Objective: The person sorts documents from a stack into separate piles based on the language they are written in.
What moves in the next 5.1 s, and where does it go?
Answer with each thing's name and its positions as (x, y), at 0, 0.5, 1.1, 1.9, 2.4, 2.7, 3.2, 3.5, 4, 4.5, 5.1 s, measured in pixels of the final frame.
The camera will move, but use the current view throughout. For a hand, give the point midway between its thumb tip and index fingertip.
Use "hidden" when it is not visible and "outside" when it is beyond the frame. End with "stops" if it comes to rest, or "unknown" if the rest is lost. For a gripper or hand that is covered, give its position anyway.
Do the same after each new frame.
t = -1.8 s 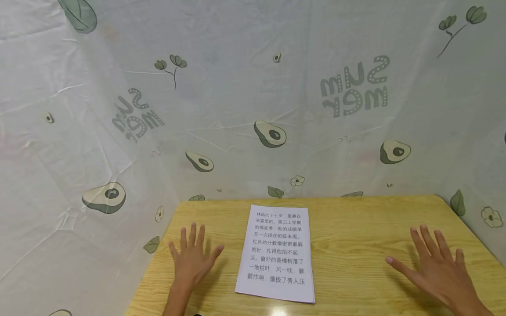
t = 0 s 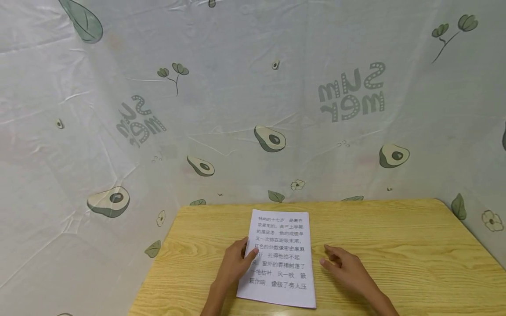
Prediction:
sheet with Chinese text: (278, 256) (294, 257) (310, 252) (310, 252) (311, 249) (311, 247) (307, 248) (306, 248) (302, 249) (287, 249) (265, 252)
stack of printed papers: (278, 257) (294, 258) (310, 253) (311, 249) stops
left hand: (259, 243) (270, 245) (283, 243) (284, 244) (284, 238) (285, 238) (281, 238) (279, 238) (273, 239) (259, 239) (239, 242)
right hand: (327, 253) (332, 253) (346, 248) (347, 252) (345, 246) (345, 243) (343, 245) (342, 244) (337, 243) (322, 244) (300, 246)

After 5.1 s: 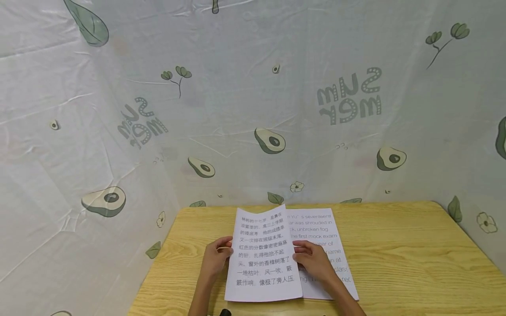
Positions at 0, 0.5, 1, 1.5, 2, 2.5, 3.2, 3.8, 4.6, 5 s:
sheet with Chinese text: (263, 254) (248, 258) (238, 261) stops
left hand: (238, 244) (224, 247) (214, 250) (213, 252) (213, 251) (226, 248) (263, 244) (278, 240) (283, 246) (283, 245)
right hand: (298, 248) (282, 253) (272, 258) (271, 260) (270, 260) (284, 257) (320, 252) (347, 248) (346, 252) (344, 251)

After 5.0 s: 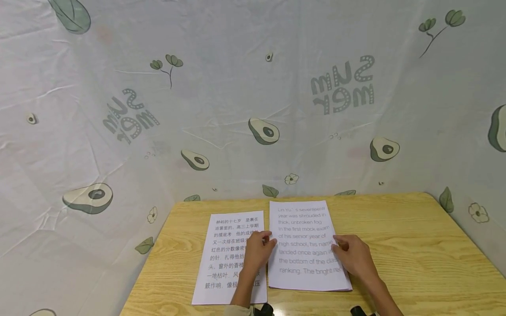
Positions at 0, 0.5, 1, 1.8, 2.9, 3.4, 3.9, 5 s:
sheet with English text: (304, 243) (302, 243) (304, 243) (310, 244) (345, 245) (363, 248) (378, 251) (388, 255)
left hand: (278, 237) (277, 236) (276, 235) (281, 236) (313, 235) (330, 237) (344, 240) (356, 244)
right hand: (338, 241) (337, 240) (339, 239) (345, 239) (385, 241) (403, 243) (418, 247) (430, 254)

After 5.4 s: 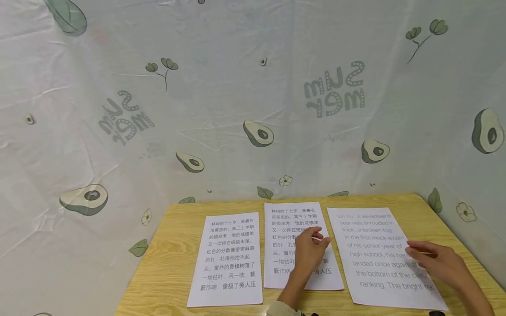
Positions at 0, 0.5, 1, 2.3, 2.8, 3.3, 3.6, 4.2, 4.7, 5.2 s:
sheet with Chinese text: (298, 243) (298, 243) (298, 243) (297, 239) (298, 240) (299, 240) (300, 239) (299, 238) (291, 240) (274, 243)
left hand: (330, 233) (300, 233) (278, 234) (274, 242) (274, 236) (277, 237) (278, 237) (274, 236) (265, 238) (248, 239)
right hand: (411, 245) (367, 239) (340, 240) (333, 243) (332, 243) (335, 242) (334, 240) (333, 237) (328, 237) (310, 240)

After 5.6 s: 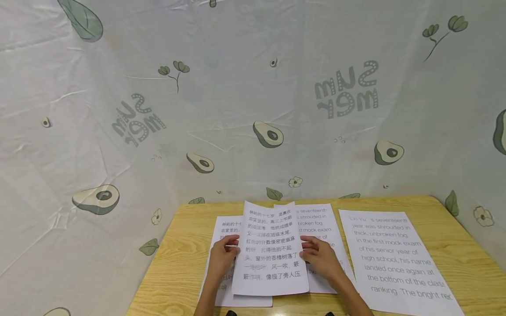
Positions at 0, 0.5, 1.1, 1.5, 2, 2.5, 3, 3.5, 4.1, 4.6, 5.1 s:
sheet with Chinese text: (270, 248) (253, 252) (243, 256) stops
left hand: (244, 243) (229, 247) (218, 249) (217, 251) (215, 251) (221, 245) (248, 238) (270, 235) (281, 234) (282, 239) (283, 240)
right hand: (305, 245) (287, 249) (277, 254) (275, 255) (274, 256) (287, 253) (313, 246) (333, 243) (347, 242) (346, 247) (344, 246)

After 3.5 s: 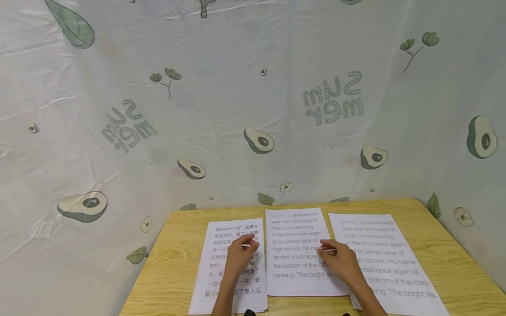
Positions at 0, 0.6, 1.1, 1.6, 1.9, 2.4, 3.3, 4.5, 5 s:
sheet with English text: (300, 249) (300, 249) (300, 244) (301, 243) (301, 241) (303, 242) (302, 239) (343, 244) (357, 243)
left hand: (261, 239) (272, 239) (274, 243) (275, 245) (275, 243) (276, 242) (275, 241) (307, 243) (323, 242)
right hand: (324, 246) (337, 245) (336, 249) (335, 249) (334, 248) (333, 247) (337, 244) (378, 247) (396, 250)

